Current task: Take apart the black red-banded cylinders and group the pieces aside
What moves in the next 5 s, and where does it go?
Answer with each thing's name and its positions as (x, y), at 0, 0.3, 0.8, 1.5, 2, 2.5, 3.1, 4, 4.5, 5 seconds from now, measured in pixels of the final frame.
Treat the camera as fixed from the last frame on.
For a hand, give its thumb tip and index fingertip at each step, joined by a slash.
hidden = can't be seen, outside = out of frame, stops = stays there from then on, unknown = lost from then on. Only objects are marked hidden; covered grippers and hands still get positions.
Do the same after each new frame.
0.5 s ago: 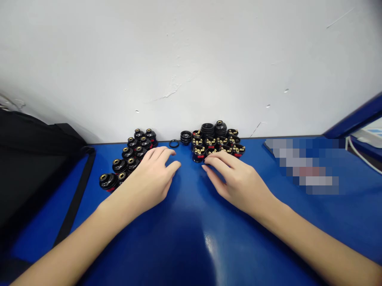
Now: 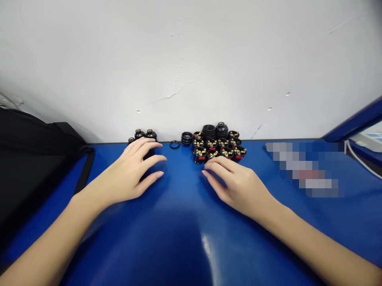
black red-banded cylinder with brass interior: hidden hidden hidden (180, 186) (181, 183) (186, 185) (193, 187) (193, 184) (185, 183) (184, 182)
left hand: (159, 173)/(167, 162) (164, 176)/(168, 165) (170, 171)/(179, 172) (187, 178)/(186, 179) (187, 170)/(180, 176) (186, 169)/(188, 175) (186, 193)/(198, 175) (197, 198)/(198, 183) (190, 190)/(187, 181) (189, 188)/(188, 181)
right hand: (207, 173)/(205, 171) (206, 174)/(204, 173) (203, 178)/(201, 178) (196, 192)/(190, 179) (193, 204)/(187, 177) (193, 199)/(188, 179) (194, 198)/(191, 178) (194, 194)/(191, 177) (200, 188)/(189, 171) (200, 188)/(189, 172)

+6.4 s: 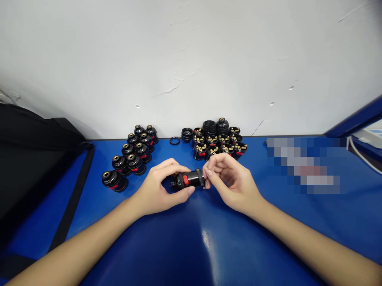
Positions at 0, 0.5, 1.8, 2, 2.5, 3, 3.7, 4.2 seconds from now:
right hand: (205, 169)/(208, 171) (206, 171)/(207, 174) (196, 177)/(195, 173) (194, 187)/(192, 174) (196, 184)/(195, 166) (196, 184)/(194, 167) stops

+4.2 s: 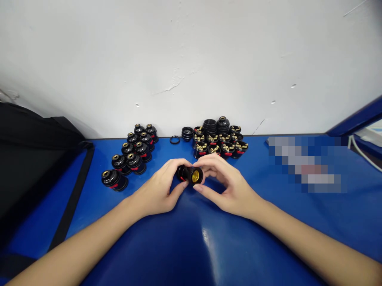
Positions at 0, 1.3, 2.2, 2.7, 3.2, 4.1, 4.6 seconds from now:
black red-banded cylinder with brass interior: (190, 175) (193, 182) (189, 173) (187, 174) (187, 174) (191, 179) (191, 179)
right hand: (197, 186)/(193, 168) (195, 187)/(196, 177) (198, 179)/(196, 163) (197, 179)/(192, 169) (197, 181)/(196, 166) (197, 194)/(190, 174) (198, 193)/(191, 173)

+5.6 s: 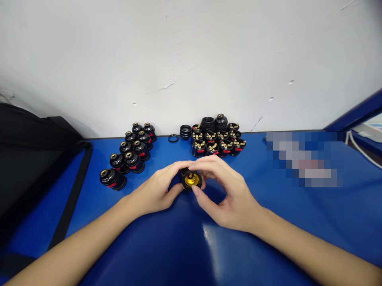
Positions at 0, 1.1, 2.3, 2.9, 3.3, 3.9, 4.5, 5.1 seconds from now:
right hand: (196, 188)/(190, 172) (196, 188)/(190, 174) (193, 184)/(196, 166) (196, 185)/(190, 165) (196, 191)/(190, 168) (199, 191)/(189, 168) (194, 187)/(191, 169) (191, 189)/(192, 164)

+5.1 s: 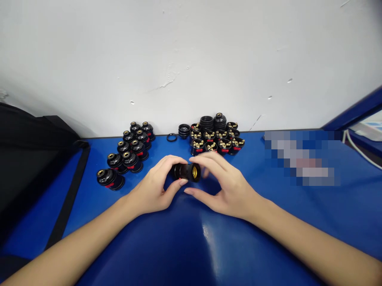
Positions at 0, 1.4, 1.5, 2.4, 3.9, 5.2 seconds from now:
right hand: (189, 188)/(190, 163) (190, 194)/(197, 171) (190, 194)/(191, 164) (193, 189)/(188, 169) (192, 185)/(190, 171) (194, 191)/(193, 171)

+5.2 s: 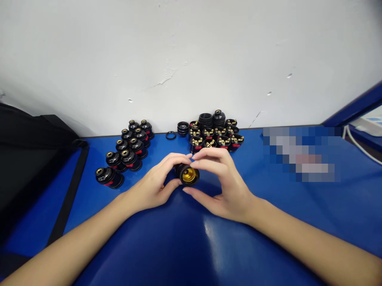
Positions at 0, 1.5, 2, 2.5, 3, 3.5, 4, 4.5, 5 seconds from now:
right hand: (193, 188)/(191, 168) (196, 190)/(187, 173) stops

